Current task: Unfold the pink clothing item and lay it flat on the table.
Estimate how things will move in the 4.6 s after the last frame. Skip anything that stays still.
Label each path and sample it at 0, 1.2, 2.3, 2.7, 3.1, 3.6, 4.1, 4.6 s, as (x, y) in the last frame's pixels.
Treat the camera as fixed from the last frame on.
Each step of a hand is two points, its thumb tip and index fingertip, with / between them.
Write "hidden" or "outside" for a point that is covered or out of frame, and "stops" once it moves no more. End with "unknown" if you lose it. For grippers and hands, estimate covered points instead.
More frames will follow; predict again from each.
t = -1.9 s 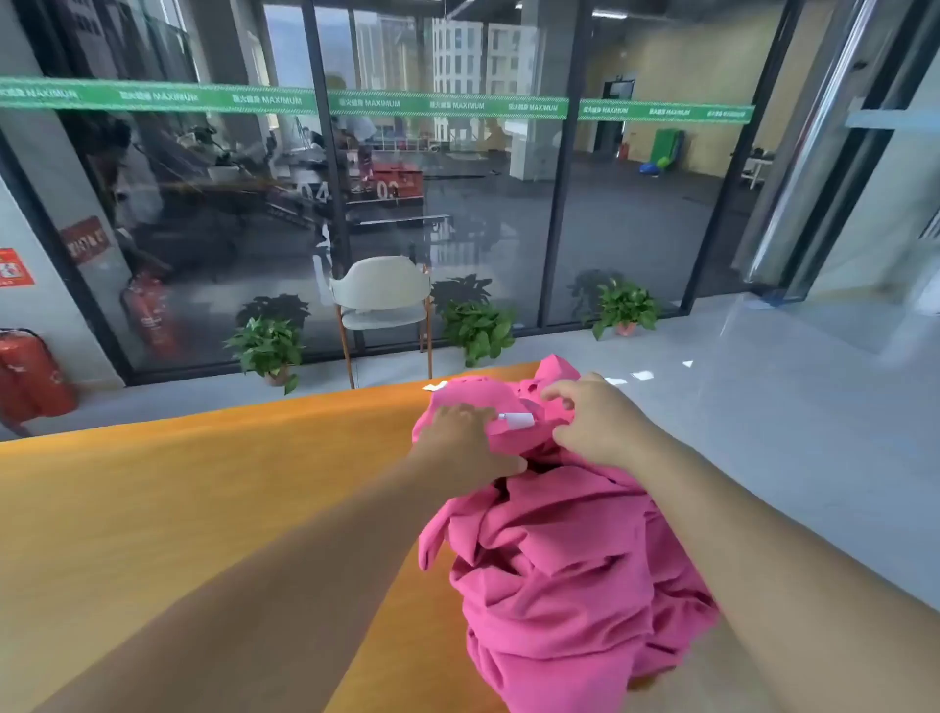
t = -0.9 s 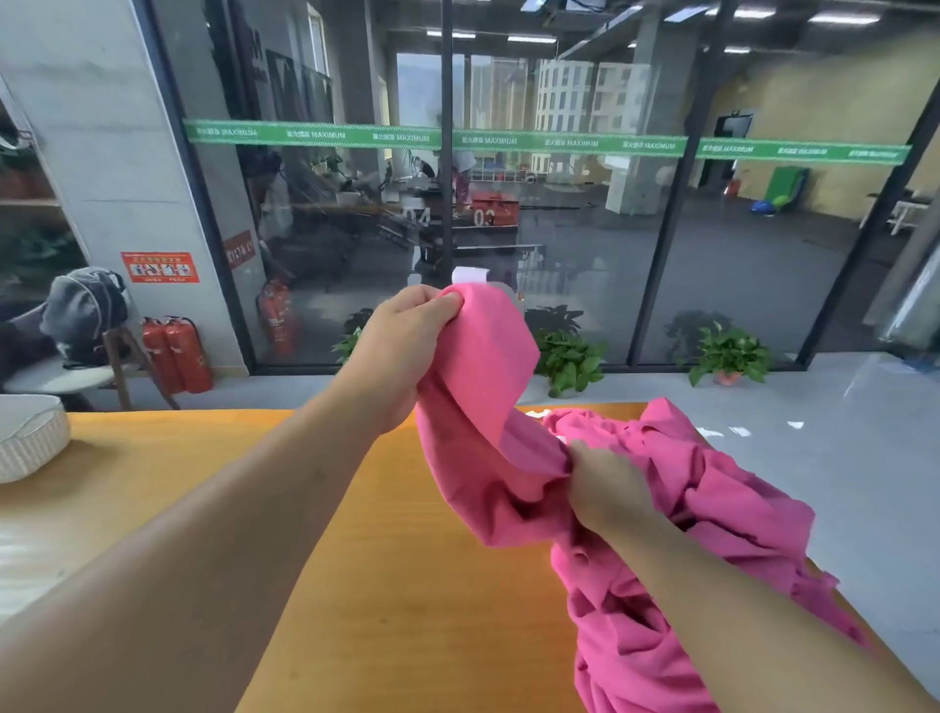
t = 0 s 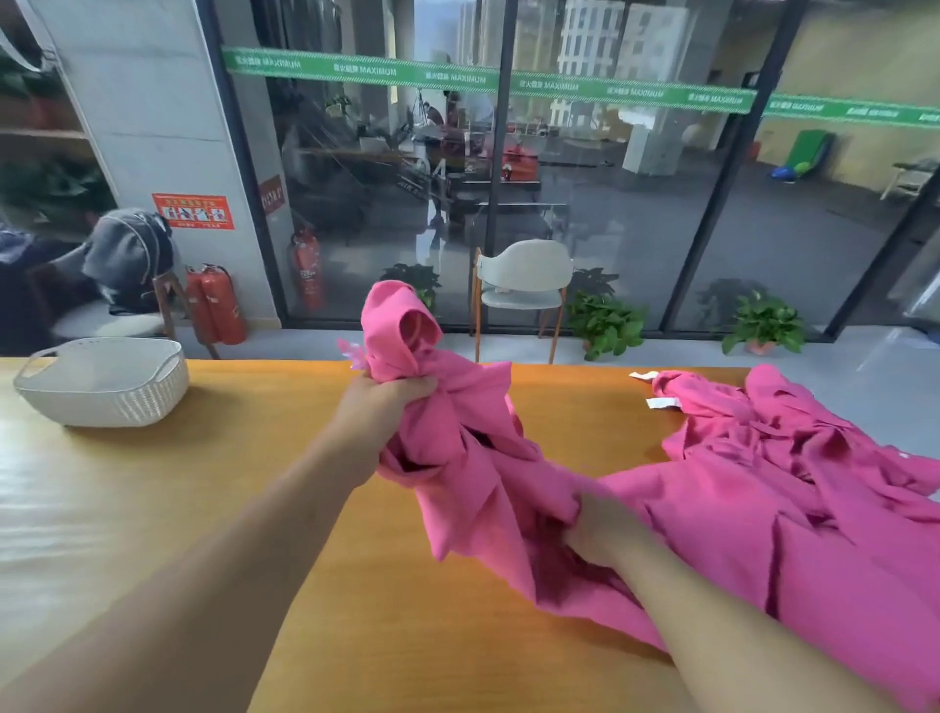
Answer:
pink shirt: (536, 507) (361, 468) (395, 450) (392, 446) (383, 444) (393, 452) (400, 460) (420, 469)
left hand: (441, 383)/(426, 372) (334, 394)/(321, 381) (330, 440)/(311, 408) (338, 461)/(310, 418) (301, 388)/(303, 399) (336, 414)/(313, 390) (364, 420)/(363, 395) (427, 430)/(429, 410)
right hand: (559, 530)/(575, 493) (427, 374)/(416, 384) (382, 397)/(386, 396) (338, 393)/(351, 382) (330, 387)/(336, 410) (354, 398)/(366, 385) (409, 392)/(409, 405) (472, 407)/(464, 407)

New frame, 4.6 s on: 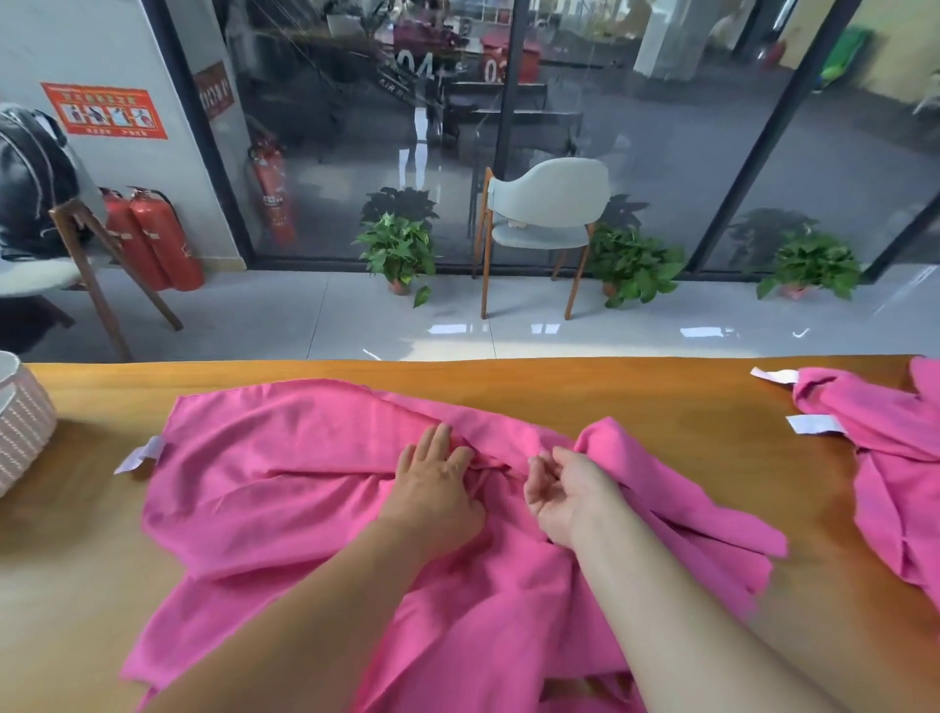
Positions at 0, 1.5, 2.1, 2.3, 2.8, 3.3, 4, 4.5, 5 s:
pink shirt: (470, 566) (509, 521) (487, 554) (495, 624) outside outside outside outside outside
left hand: (478, 496)/(473, 450) (510, 433)/(477, 393) (469, 451)/(445, 415) (412, 501)/(402, 485) outside outside outside outside outside
right hand: (548, 451)/(539, 457) (608, 438)/(623, 416) (570, 442)/(575, 421) (575, 519)/(577, 535) outside outside outside outside outside

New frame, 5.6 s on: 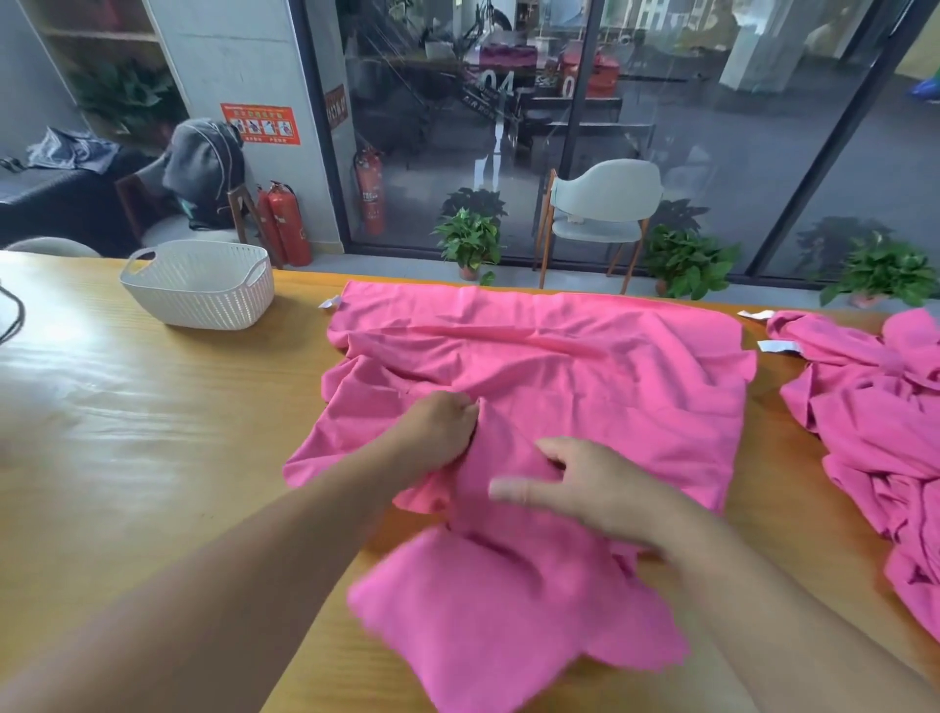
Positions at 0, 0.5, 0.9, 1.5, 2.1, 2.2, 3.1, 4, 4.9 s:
pink shirt: (536, 456) (522, 438) (530, 423) (510, 414) (502, 400) (497, 396) (519, 374) (518, 385) (530, 433)
left hand: (472, 390)/(471, 425) (390, 370)/(384, 377) (392, 386)/(374, 394) (407, 355)/(393, 368) (424, 295)/(430, 302) (401, 277)/(401, 280) (334, 324)/(345, 316) (378, 360)/(319, 330) (249, 413)/(255, 451)
right hand: (489, 489)/(530, 491) (543, 375)/(549, 384) (482, 509)/(470, 515) (546, 355)/(535, 371) (570, 340)/(563, 348) (575, 311)/(580, 326) (663, 207)/(689, 212) (412, 481)/(426, 478) (467, 622)/(455, 628)

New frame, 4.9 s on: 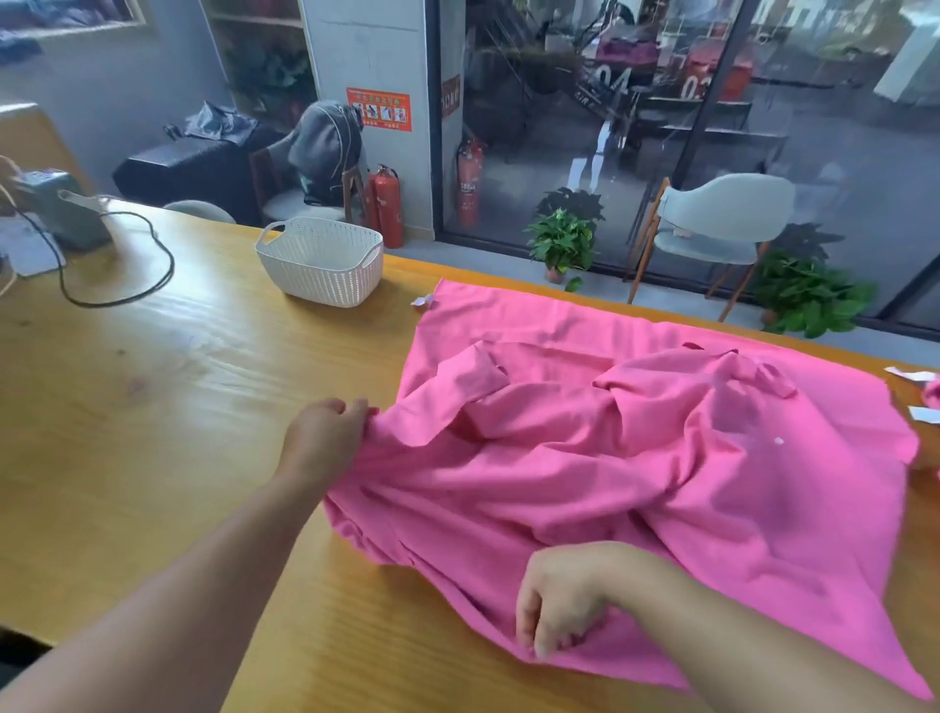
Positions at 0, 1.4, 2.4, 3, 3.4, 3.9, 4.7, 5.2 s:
pink shirt: (639, 470) (532, 377) (487, 354) (482, 353) (476, 347) (476, 356) (499, 352) (488, 369)
left hand: (359, 396)/(358, 432) (386, 280)/(409, 290) (414, 330)/(418, 338) (407, 328)/(408, 339) (403, 329)/(402, 336) (395, 348)/(397, 352) (405, 371)/(398, 378) (392, 392)/(384, 392)
right hand: (545, 653)/(530, 656) (490, 327)/(471, 326) (451, 279)/(454, 280) (446, 280)/(445, 281) (431, 270)/(432, 273) (434, 284)/(437, 286) (429, 316)/(429, 308) (419, 336)/(415, 342)

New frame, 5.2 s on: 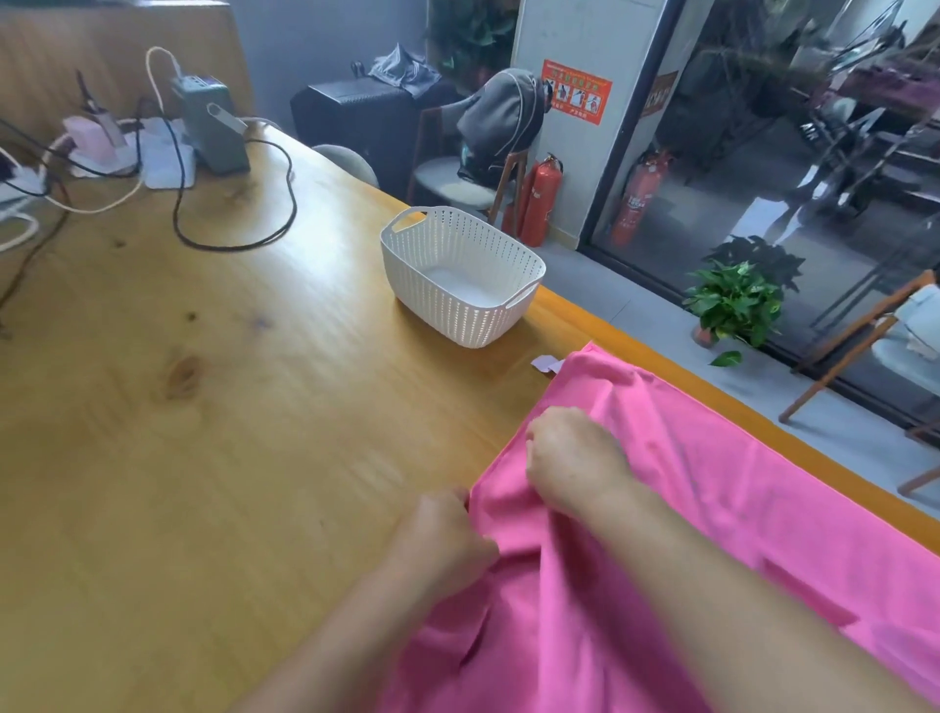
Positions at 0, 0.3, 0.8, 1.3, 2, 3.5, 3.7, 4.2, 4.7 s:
pink shirt: (654, 566) (661, 595) (662, 652) (663, 664) outside outside outside (619, 711) (578, 590)
left hand: (487, 535)/(476, 536) (445, 550)/(456, 573) (393, 652)/(414, 646) (311, 710)/(327, 670) outside outside outside/(121, 692) (304, 695)/(331, 638) (439, 606)/(411, 502)
right hand: (551, 444)/(541, 443) (538, 477)/(540, 428) (493, 500)/(503, 450) (476, 527)/(489, 475) (417, 627)/(433, 577) outside outside (412, 604)/(403, 594) (472, 438)/(493, 402)

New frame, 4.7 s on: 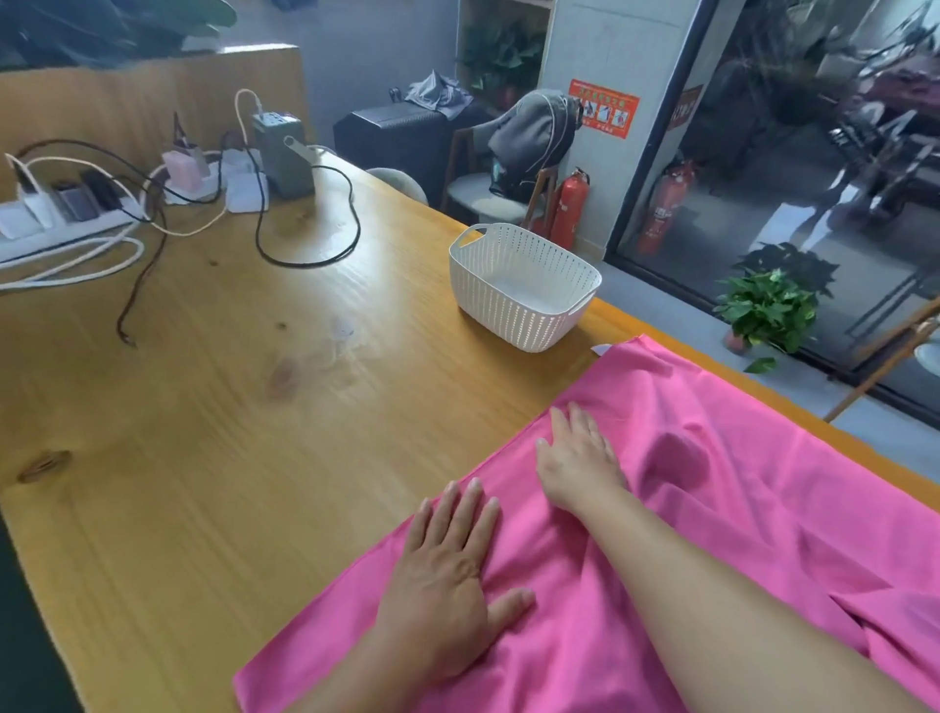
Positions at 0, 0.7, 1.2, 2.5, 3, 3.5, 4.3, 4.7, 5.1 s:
pink shirt: (654, 566) (800, 640) (856, 675) (827, 599) (823, 595) (823, 593) (829, 600) (791, 575) (704, 517)
left hand: (533, 575)/(499, 485) (698, 474)/(712, 484) (776, 514)/(780, 520) (677, 370)/(701, 355) (684, 362)/(690, 357) (756, 405)/(757, 396) (816, 447)/(821, 439) (680, 379)/(692, 362) (677, 361)/(680, 358)
right hand: (544, 433)/(559, 400) outside outside outside outside outside outside (936, 509)/(933, 490) (753, 414)/(748, 412)

